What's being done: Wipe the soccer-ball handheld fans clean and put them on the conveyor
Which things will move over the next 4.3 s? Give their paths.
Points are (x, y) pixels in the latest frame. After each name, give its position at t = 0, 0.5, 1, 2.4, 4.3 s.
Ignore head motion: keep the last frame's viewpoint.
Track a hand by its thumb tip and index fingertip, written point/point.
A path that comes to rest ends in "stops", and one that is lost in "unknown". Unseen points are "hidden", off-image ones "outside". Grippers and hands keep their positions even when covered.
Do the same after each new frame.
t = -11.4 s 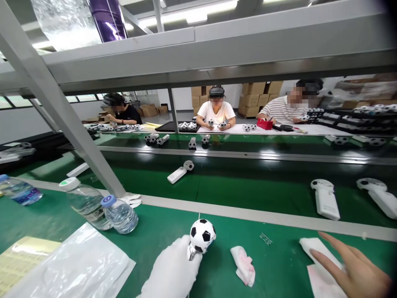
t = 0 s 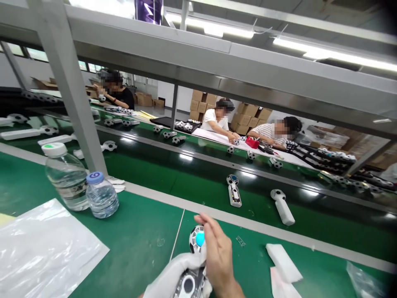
soccer-ball handheld fan: (193, 269) (194, 272) hidden (189, 275) (200, 192)
crumpled pink-stained cloth: hidden (215, 249) (217, 265) (191, 237) hidden
left hand: (206, 250)/(210, 275) (202, 258)/(208, 288) unknown
right hand: (206, 225)/(199, 215) (207, 213)/(196, 218) (204, 216)/(199, 222) (196, 235)/(185, 224) unknown

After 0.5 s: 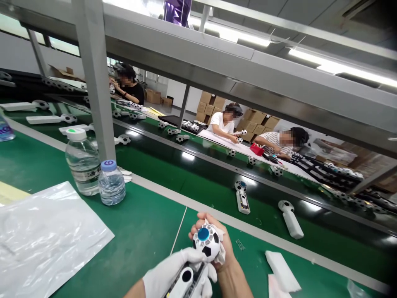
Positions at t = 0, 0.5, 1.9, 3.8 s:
soccer-ball handheld fan: (196, 265) hidden (189, 269) (205, 190)
crumpled pink-stained cloth: (217, 247) (219, 262) (195, 232) hidden
right hand: (212, 211)/(200, 215) (208, 214)/(203, 219) (199, 231)/(190, 219) unknown

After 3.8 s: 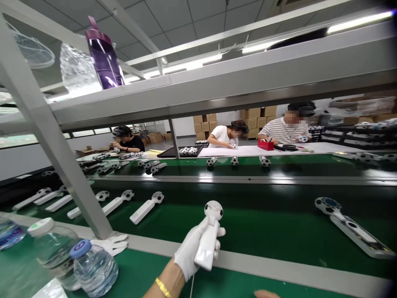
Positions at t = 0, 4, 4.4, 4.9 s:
soccer-ball handheld fan: (209, 234) (141, 232) stops

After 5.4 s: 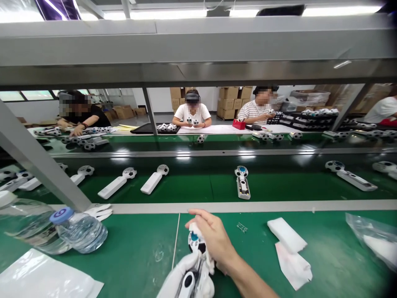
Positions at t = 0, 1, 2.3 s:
soccer-ball handheld fan: (193, 267) (195, 282) (186, 175)
crumpled pink-stained cloth: (208, 252) (200, 241) (229, 219)
left hand: (197, 253)/(208, 273) (199, 252)/(211, 261) (190, 179)/(185, 174)
right hand: (195, 218)/(189, 214) (200, 220)/(195, 212) (230, 207)/(223, 210)

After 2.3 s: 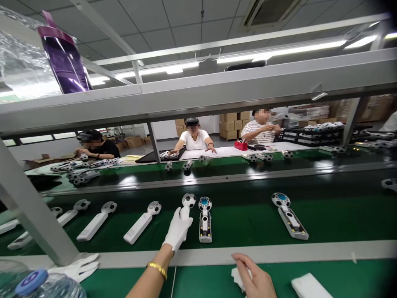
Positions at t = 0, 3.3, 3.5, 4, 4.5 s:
soccer-ball handheld fan: (185, 211) (144, 221) stops
soccer-ball handheld fan: (205, 219) hidden (206, 296) outside outside
crumpled pink-stained cloth: (238, 278) outside stops
small white wipe: hidden (195, 276) (200, 263) (203, 270) (221, 273)
right hand: (239, 258)/(232, 259) (197, 265)/(185, 256) (200, 250)/(192, 246) (206, 258)/(194, 249) (214, 243)/(205, 232)

